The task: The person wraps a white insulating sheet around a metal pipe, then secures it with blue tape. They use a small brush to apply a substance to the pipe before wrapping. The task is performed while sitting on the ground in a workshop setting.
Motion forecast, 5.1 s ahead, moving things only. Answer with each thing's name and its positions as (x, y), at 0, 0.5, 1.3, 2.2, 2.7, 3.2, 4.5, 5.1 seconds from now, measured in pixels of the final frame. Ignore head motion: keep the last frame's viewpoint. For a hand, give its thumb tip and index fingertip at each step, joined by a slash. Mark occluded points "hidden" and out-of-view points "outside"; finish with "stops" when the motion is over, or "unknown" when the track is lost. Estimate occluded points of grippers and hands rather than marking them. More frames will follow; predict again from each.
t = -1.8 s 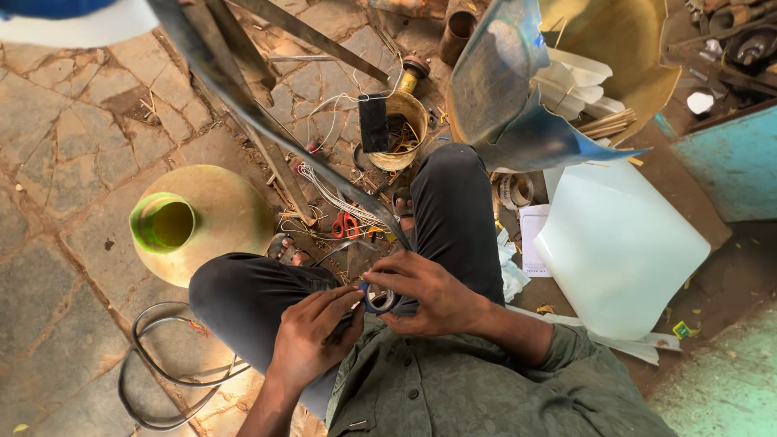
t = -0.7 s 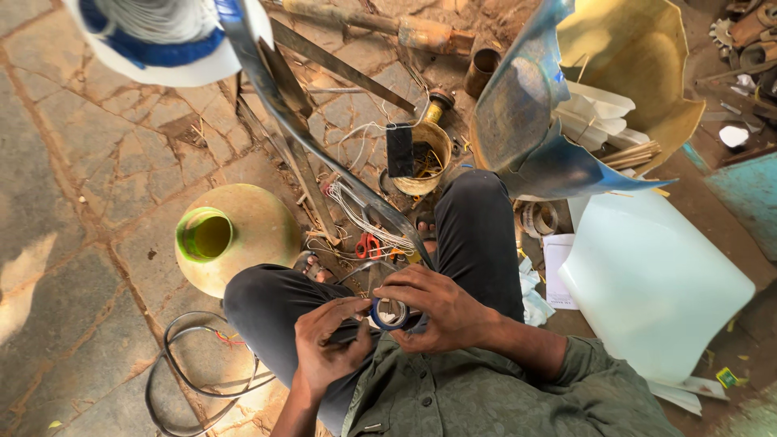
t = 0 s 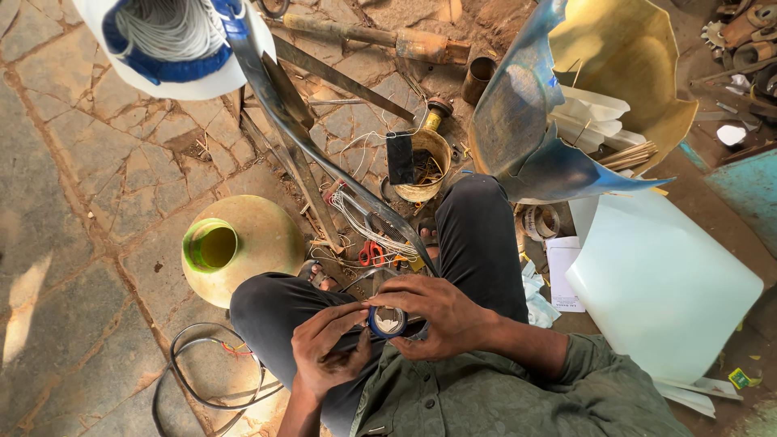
blue tape roll: (386, 320) (357, 305) (434, 173) (377, 251) (366, 144) outside hidden outside
left hand: (366, 329)/(363, 314) (320, 307)/(315, 300) (364, 283)/(364, 275) (368, 263)/(379, 259) (354, 184)/(355, 176) outside outside outside
right hand: (394, 344)/(374, 300) (367, 330)/(348, 278) (432, 194)/(434, 156) (379, 250)/(361, 248) (359, 133)/(346, 105) outside outside outside

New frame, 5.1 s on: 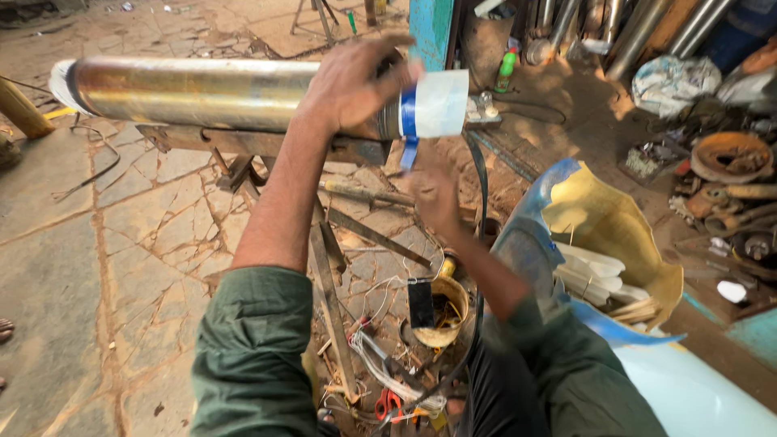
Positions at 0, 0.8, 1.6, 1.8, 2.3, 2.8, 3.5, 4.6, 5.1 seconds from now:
blue tape roll: (409, 155) hidden (422, 225) (422, 82) (418, 146) (413, 211) hidden (429, 161) hidden
left hand: (423, 72)/(410, 39) (415, 55)/(399, 84) (397, 49)/(392, 41) (400, 55)/(396, 62) (416, 61)/(401, 89) (409, 49)/(413, 80) (441, 47)/(408, 97) (435, 28)/(418, 74) (442, 41)/(435, 61)
right hand: (409, 185)/(413, 175) (431, 172)/(432, 154) (422, 207)/(421, 174) (464, 57)/(442, 70) (423, 167)/(415, 158) (414, 223)/(422, 209) (478, 144)/(469, 141) (425, 189)/(436, 173) (475, 70)/(452, 71)

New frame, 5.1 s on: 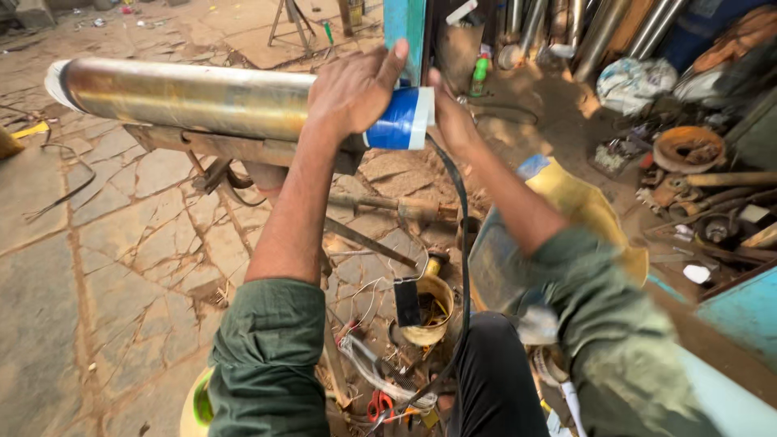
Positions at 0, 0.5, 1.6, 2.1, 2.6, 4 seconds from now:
blue tape roll: hidden hidden hidden hidden (389, 228) (370, 232)
left hand: (397, 56)/(396, 74) (401, 64)/(377, 103) (391, 79)/(377, 117) (412, 68)/(385, 95) (372, 58)/(371, 73) (356, 35)/(372, 57)
right hand: (437, 80)/(417, 82) (391, 187)/(399, 171) (436, 103)/(411, 109) (396, 177)/(400, 169) (398, 248)/(404, 249) (379, 264)/(373, 234)

